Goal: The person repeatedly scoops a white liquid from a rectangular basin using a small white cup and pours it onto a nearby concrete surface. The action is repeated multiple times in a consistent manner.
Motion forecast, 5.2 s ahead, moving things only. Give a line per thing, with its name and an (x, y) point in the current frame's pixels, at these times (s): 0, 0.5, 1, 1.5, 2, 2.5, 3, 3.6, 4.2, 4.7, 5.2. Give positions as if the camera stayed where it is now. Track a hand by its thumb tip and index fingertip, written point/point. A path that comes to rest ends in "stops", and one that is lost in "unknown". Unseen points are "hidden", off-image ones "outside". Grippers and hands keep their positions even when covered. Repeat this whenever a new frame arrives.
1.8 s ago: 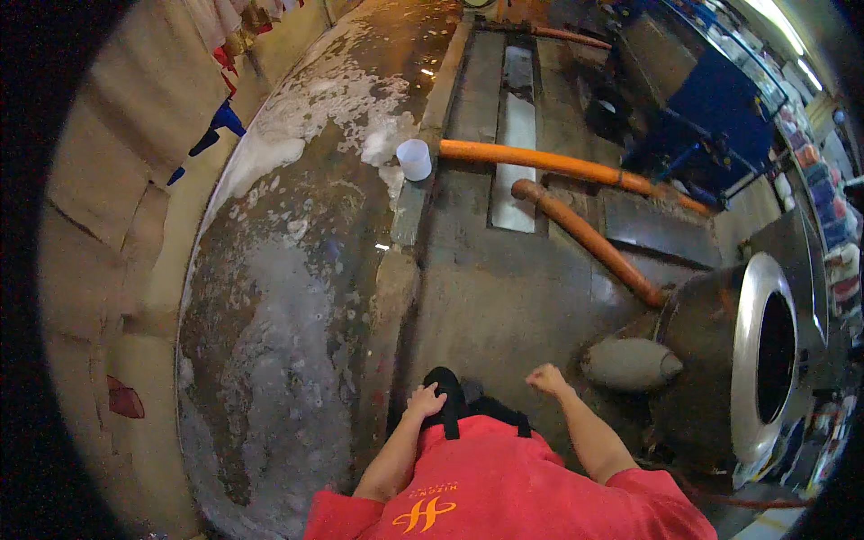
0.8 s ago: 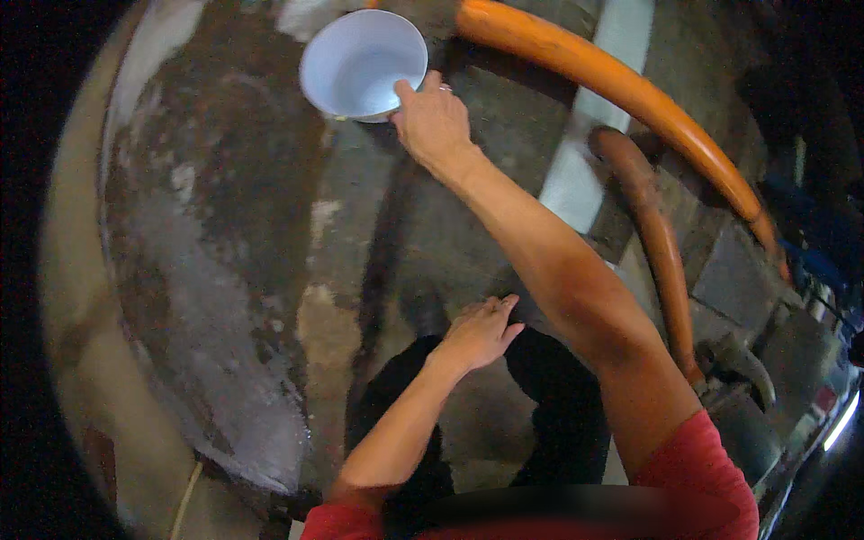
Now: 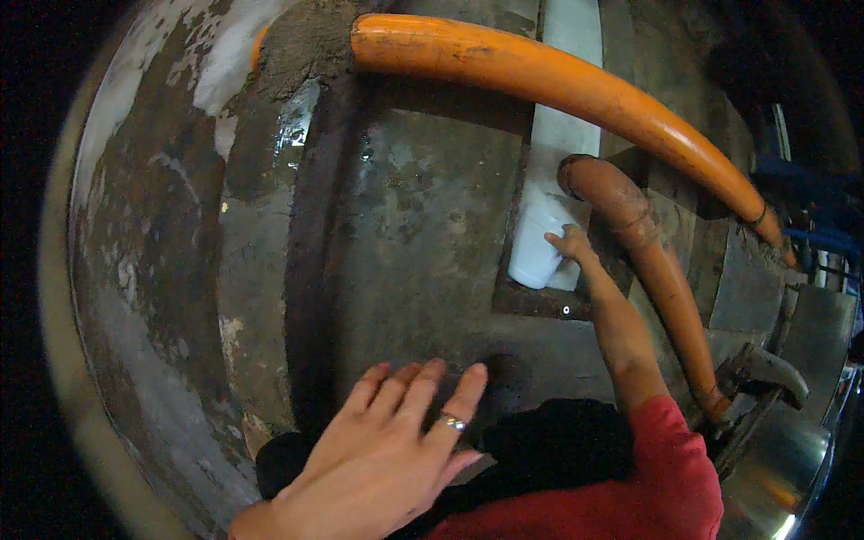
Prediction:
white translucent plastic cup: (540, 244) (539, 201) (539, 196) (539, 191) (541, 187) (540, 183) (541, 178) (542, 172) (547, 173) (555, 194) outside
left hand: (470, 454)/(482, 371) (426, 443)/(416, 356) (425, 445)/(412, 363) (423, 437)/(413, 348) unknown
right hand: (543, 236)/(563, 229) (549, 196)/(572, 187) (550, 198)/(569, 192) (547, 194)/(569, 190) (548, 188)/(571, 188) (547, 185)/(570, 183) (549, 180)/(572, 179) (548, 174)/(571, 175) (547, 190)/(562, 200) (577, 225)/(592, 228) outside

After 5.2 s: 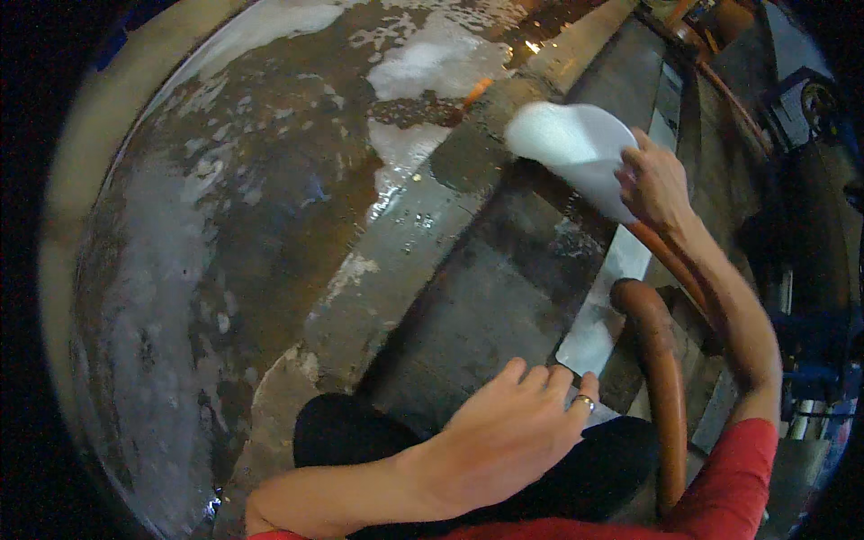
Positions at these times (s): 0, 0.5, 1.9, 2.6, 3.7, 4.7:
white translucent plastic cup: (594, 159) (583, 15) (590, 353) (619, 304) (576, 98) (590, 349)
left hand: (572, 439)/(584, 382) (563, 439)/(571, 378) (547, 401)/(555, 340) (545, 439)/(552, 377) (537, 444)/(555, 379) (378, 336)/(369, 337)
right hand: (623, 176)/(633, 170) (489, 24)/outside (575, 342)/(574, 340) (632, 326)/(642, 330) (597, 100)/(610, 92) (573, 341)/(572, 337)

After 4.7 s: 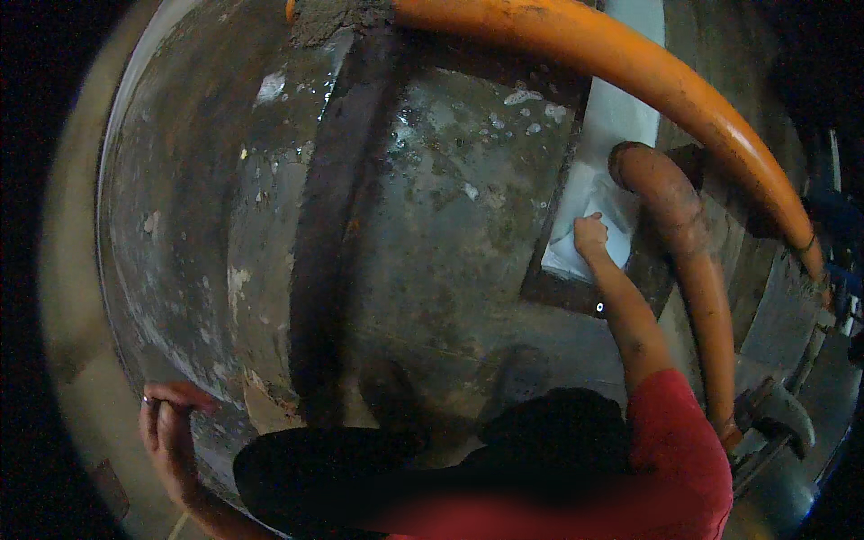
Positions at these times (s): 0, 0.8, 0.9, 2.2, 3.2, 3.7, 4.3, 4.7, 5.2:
white translucent plastic cup: (606, 238) (611, 228) (611, 225) outside (609, 209) (606, 231) (608, 235) (585, 203) (625, 152)
left hand: (202, 410)/(213, 398) (346, 476)/(354, 478) (346, 475)/(353, 477) (494, 472)/(504, 453) (425, 516)/(437, 491) (452, 452)/(450, 413) (455, 436)/(445, 379) (428, 450)/(435, 408) (427, 489)/(437, 455)
right hand: (582, 230)/(582, 224) (586, 226)/(586, 220) (586, 225)/(586, 219) outside (625, 219)/(651, 196) (585, 243)/(594, 229) (583, 227)/(584, 216) (586, 214)/(605, 214) (664, 176)/(689, 184)

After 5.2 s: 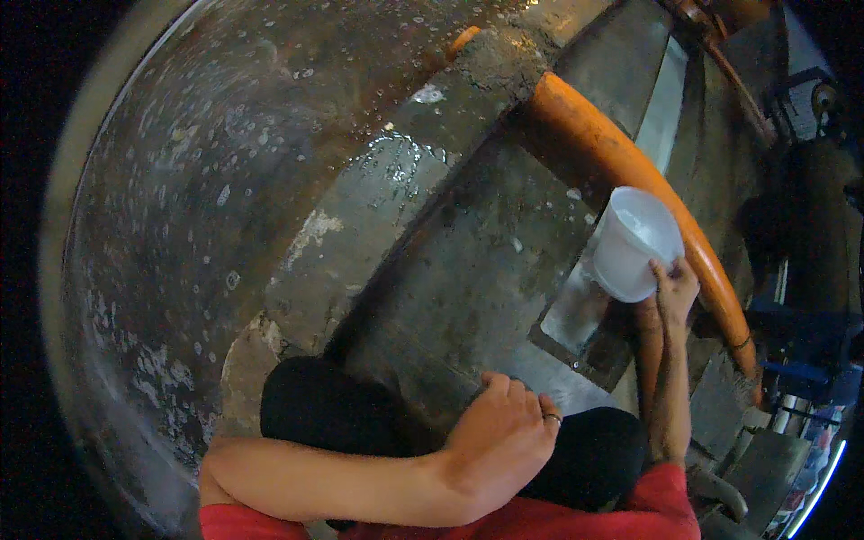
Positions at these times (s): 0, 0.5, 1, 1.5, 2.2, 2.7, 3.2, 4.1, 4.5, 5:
white translucent plastic cup: (635, 244) (574, 8) (601, 54) (583, 315) (575, 319) (573, 283) (625, 266) outside (610, 189) (577, 313)
left hand: (526, 432)/(540, 398) (555, 445)/(562, 423) (561, 460)/(575, 423) (540, 439)/(548, 390) (544, 393)/(541, 348) (516, 409)/(520, 360) (508, 433)/(530, 391) (556, 434)/(562, 408) (526, 444)/(555, 408) (542, 418)/(545, 369)
right hand: (656, 262)/(669, 270) (544, 16)/(536, 5) (621, 57)/(646, 58) (588, 325)/(602, 316) (558, 305)/(560, 302) (577, 285)/(586, 292) (643, 287)/(653, 300) outside (635, 199)/(660, 208) (580, 310)/(593, 307)

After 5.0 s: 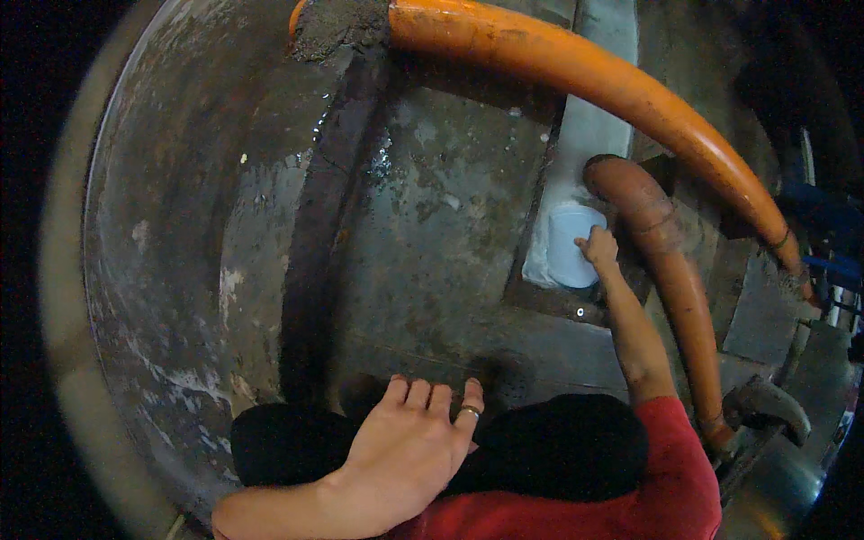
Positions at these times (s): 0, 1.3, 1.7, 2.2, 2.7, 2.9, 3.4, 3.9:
white translucent plastic cup: (574, 246) (592, 194) (541, 75) hidden (503, 31) (577, 227) (579, 259) (579, 263)
left hand: (470, 444)/(469, 384) (427, 458)/(438, 412) (439, 474)/(453, 438) (483, 481)/(496, 441) (473, 507)/(486, 465) (432, 496)/(460, 461) (467, 442)/(467, 391) (469, 446)/(469, 382)
right hand: (576, 243)/(591, 235) (616, 215)/(632, 222) (600, 71)/(596, 19) unknown

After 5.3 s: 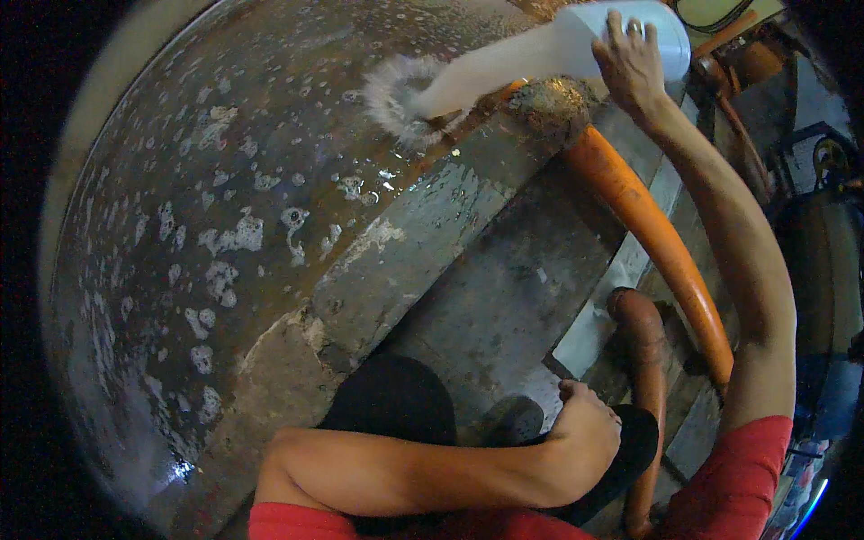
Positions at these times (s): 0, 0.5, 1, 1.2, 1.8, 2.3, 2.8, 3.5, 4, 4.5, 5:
white translucent plastic cup: (628, 40) (649, 126) (588, 354) (585, 362) (576, 353) (617, 310) (653, 168) (667, 79) (593, 346) (576, 361) (573, 338)
left hand: (590, 435)/(596, 410) (607, 447)/(617, 413) (592, 430)/(599, 394) (588, 424)/(587, 383) (576, 427)/(577, 384) (562, 443)/(572, 397) (581, 447)/(597, 413) (608, 439)/(620, 407) (586, 440)/(593, 400) (584, 409)/(581, 365) (578, 428)/(579, 387)
right hand: (607, 51)/(607, 43) (655, 130)/(664, 124) (595, 356)/(597, 352) (571, 352)/(572, 349) (558, 340)/(562, 336) (623, 327)/(632, 336) (681, 184)/(687, 171) (679, 74)/(681, 71) (600, 357)/(606, 350) (559, 347)/(563, 346) (577, 329)/(587, 326)

